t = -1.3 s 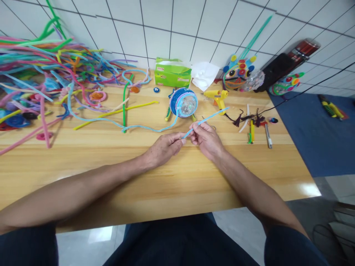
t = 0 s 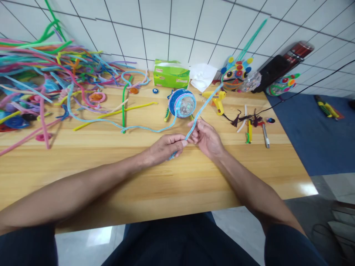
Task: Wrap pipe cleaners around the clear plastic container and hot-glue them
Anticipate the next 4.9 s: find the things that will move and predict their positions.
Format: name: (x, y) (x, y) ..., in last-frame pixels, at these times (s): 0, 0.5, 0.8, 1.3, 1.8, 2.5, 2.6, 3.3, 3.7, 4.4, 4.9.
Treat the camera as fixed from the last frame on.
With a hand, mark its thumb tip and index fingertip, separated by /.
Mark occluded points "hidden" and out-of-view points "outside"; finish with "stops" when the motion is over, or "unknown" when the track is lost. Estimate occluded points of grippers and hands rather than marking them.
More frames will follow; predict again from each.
light blue pipe cleaner: (199, 115) (207, 121) (204, 120) (202, 117) (210, 111) (212, 103) (211, 106) (208, 108) (204, 113) (208, 111) (204, 113)
left hand: (194, 144)/(186, 151) (195, 147)/(194, 151) (193, 144)/(189, 150) (193, 144)/(180, 152) (192, 147)/(180, 155) (193, 149)/(182, 158) (195, 148)/(186, 156) (193, 143)/(188, 148) stops
right hand: (195, 121)/(191, 128) (193, 122)/(195, 128) (193, 122)/(193, 127) (190, 126)/(187, 133) (190, 126)/(187, 135) (189, 128)/(188, 138) (191, 126)/(190, 135) (198, 119)/(195, 129) (197, 120)/(195, 128) (193, 122)/(191, 130) (191, 123)/(190, 131)

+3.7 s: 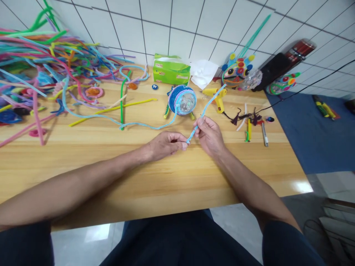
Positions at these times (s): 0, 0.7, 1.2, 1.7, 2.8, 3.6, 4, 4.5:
light blue pipe cleaner: (205, 111) (208, 108) (205, 111) (208, 111) (181, 132) (190, 132) (204, 142) (200, 140)
left hand: (190, 148)/(186, 147) (194, 142)/(189, 145) (194, 146)/(187, 147) (191, 141)/(190, 143) (190, 125)/(180, 134) (185, 120)/(176, 126) (189, 128)/(180, 131) (193, 137)/(181, 137)
right hand: (197, 117)/(194, 126) (193, 119)/(191, 128) (192, 120)/(190, 128) (191, 119)/(191, 128) (185, 146)/(194, 155) (197, 141)/(197, 149) (217, 151)/(218, 158) (197, 141)/(201, 148)

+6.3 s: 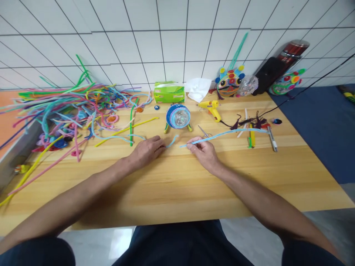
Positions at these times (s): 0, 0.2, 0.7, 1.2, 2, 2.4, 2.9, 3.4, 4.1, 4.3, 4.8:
light blue pipe cleaner: (223, 134) (225, 132) (223, 129) (225, 128) (225, 130) (224, 130) (207, 134) (198, 137) (220, 82) (206, 86) (207, 90)
left hand: (161, 147)/(162, 148) (149, 145)/(150, 148) (168, 132)/(161, 110) (177, 122)/(176, 106) (175, 122)/(177, 106) (176, 124)/(178, 106) (177, 125)/(178, 107) (177, 123)/(177, 107) (178, 124)/(180, 108) stops
right hand: (186, 144)/(186, 146) (186, 144)/(186, 146) (188, 140)/(190, 141) (188, 140)/(190, 143) (187, 144)/(188, 146) (186, 145)/(187, 146) (178, 156)/(179, 161) (177, 162)/(181, 170) (193, 108)/(194, 111) (184, 106)/(186, 110) (186, 106)/(189, 110)

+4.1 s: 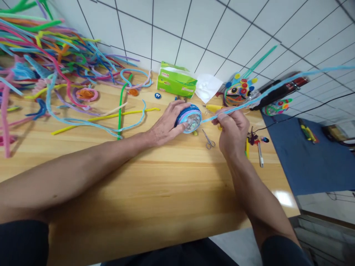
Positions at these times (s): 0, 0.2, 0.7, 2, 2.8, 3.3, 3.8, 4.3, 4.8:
light blue pipe cleaner: (266, 93) (243, 92) (237, 97) (230, 100) (223, 104) (226, 102) (226, 102) (222, 103) (226, 102)
right hand: (216, 113)/(214, 117) (204, 107)/(204, 112) (204, 107)/(204, 111) (195, 113)/(197, 113) stops

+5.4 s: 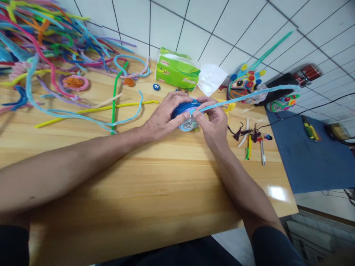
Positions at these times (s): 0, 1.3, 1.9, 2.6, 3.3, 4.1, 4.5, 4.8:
light blue pipe cleaner: (241, 98) (211, 101) (221, 99) (210, 96) (213, 95) stops
yellow hot glue gun: (228, 107) (228, 107) (228, 107) (228, 107) (235, 110) (229, 114) (226, 115) (225, 114)
left hand: (190, 116)/(193, 102) (192, 112)/(191, 101) (188, 122)/(195, 109) (186, 129)/(190, 101) (187, 128)/(190, 100) (184, 117)/(192, 101) stops
right hand: (193, 113)/(195, 110) (183, 132)/(193, 103) (179, 128)/(193, 101) (223, 118)/(235, 111) (224, 114)/(227, 114) (212, 118)/(217, 113) (212, 121)/(217, 116) (212, 122)/(217, 114)

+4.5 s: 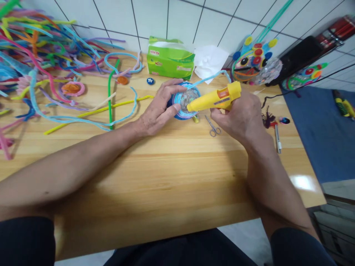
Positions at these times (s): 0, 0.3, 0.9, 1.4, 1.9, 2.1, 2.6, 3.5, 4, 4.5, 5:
left hand: (179, 109)/(187, 90) (180, 109)/(187, 90) (181, 112)/(186, 90) (182, 114)/(186, 90) (182, 117)/(186, 90) (182, 116)/(186, 90) (182, 117)/(186, 89) (180, 113)/(187, 90) stops
right hand: (212, 110)/(217, 102) (212, 110)/(217, 101) (213, 110)/(216, 101) (218, 109)/(218, 102) (222, 108)/(220, 100) (219, 107)/(218, 102) (214, 106)/(215, 100) (220, 108)/(219, 101) (216, 106)/(214, 99) unknown

